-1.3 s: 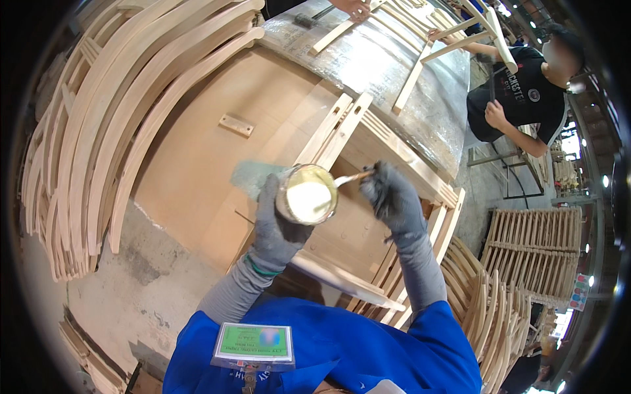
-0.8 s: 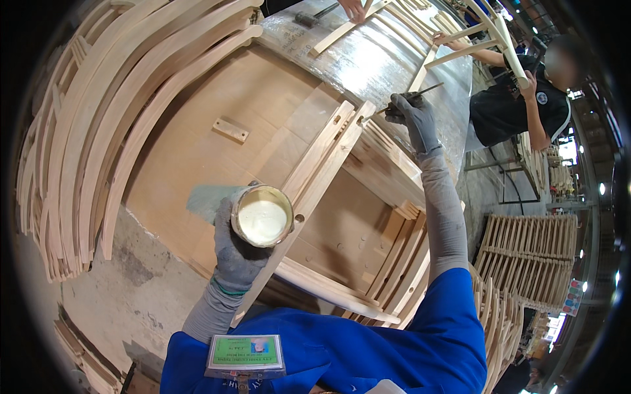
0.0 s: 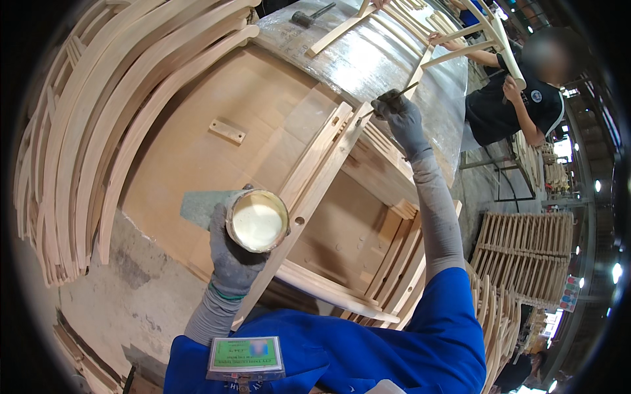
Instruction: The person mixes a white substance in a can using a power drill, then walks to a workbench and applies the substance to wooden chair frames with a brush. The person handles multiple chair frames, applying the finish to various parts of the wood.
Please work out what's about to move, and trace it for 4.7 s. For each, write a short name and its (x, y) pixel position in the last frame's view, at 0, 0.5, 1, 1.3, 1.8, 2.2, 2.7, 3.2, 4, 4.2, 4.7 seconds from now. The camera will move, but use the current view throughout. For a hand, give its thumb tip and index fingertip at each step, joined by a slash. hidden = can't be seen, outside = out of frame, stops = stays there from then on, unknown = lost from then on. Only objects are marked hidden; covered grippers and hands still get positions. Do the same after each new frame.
can of white glue: (257, 221) (262, 230) (311, 276) (330, 281) (374, 276) (348, 266) (343, 262) (331, 268) (256, 321) (239, 334) (219, 367)
thin wooden-handled brush: (390, 99) (416, 119) (411, 302) (405, 282) (461, 251) (482, 224) (478, 213) (474, 211) (465, 280) (444, 310) (404, 337)
left hand: (215, 210)/(248, 192) (216, 219)/(251, 197) (254, 268)/(296, 234) (283, 270)/(327, 247) (356, 262)/(382, 251) (330, 255)/(353, 240) (325, 252)/(346, 236) (313, 256)/(338, 238) (216, 327)/(254, 290) (193, 344)/(230, 307) (177, 376)/(203, 345)
right hand: (377, 102)/(378, 103) (411, 118)/(406, 113) (381, 312)/(385, 299) (424, 280)/(415, 274) (475, 253)/(466, 249) (480, 218)/(476, 219) (473, 210)/(470, 210) (467, 212)/(465, 213) (462, 285)/(465, 282) (443, 312)/(448, 309) (399, 337)/(404, 336)

